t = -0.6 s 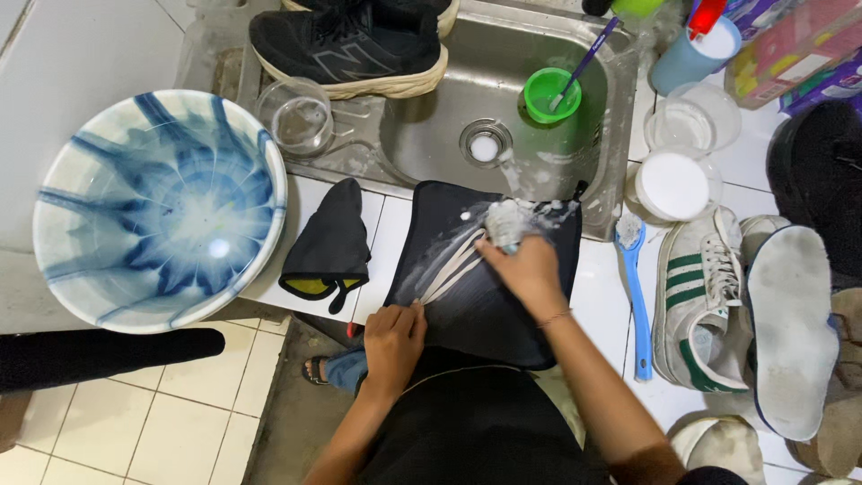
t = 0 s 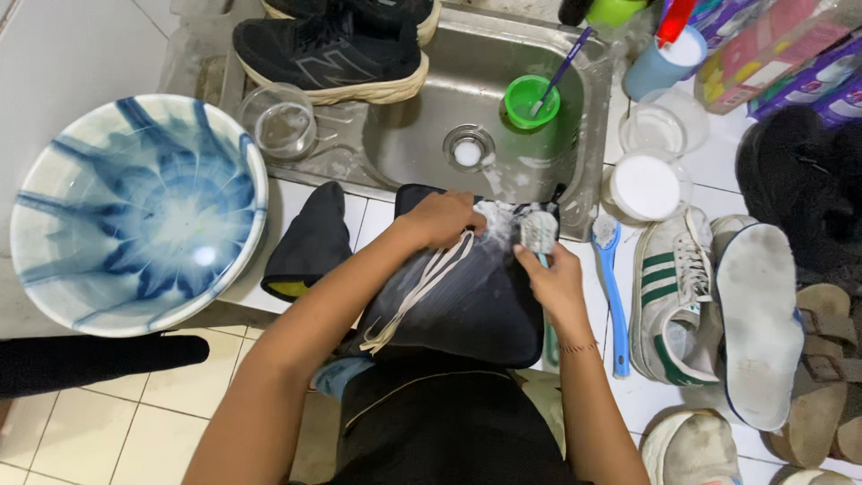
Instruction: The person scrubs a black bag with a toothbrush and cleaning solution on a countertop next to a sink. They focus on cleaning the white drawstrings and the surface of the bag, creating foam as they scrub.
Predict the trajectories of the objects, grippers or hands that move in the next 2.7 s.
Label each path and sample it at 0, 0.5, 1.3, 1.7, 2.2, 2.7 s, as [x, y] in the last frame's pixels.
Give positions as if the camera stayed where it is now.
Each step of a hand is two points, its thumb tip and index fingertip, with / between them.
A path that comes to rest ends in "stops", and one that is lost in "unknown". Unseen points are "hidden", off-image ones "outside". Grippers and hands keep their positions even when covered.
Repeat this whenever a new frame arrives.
green scrub brush: [541, 263] [550, 280] [538, 227] [531, 219] [553, 199] [562, 184]
white laces: [424, 286] [436, 281] [467, 249] [500, 264] [497, 238] [482, 221]
left hand: [460, 238]/[468, 226] [482, 220]/[474, 218] [438, 273]/[441, 232] [490, 239]/[491, 230] [485, 235]/[486, 253] [455, 248]/[447, 250]
right hand: [524, 251]/[528, 258] [529, 263]/[522, 252] [499, 234]/[509, 238] [493, 244]/[486, 234] [508, 219]/[517, 223] [519, 201]/[535, 210]

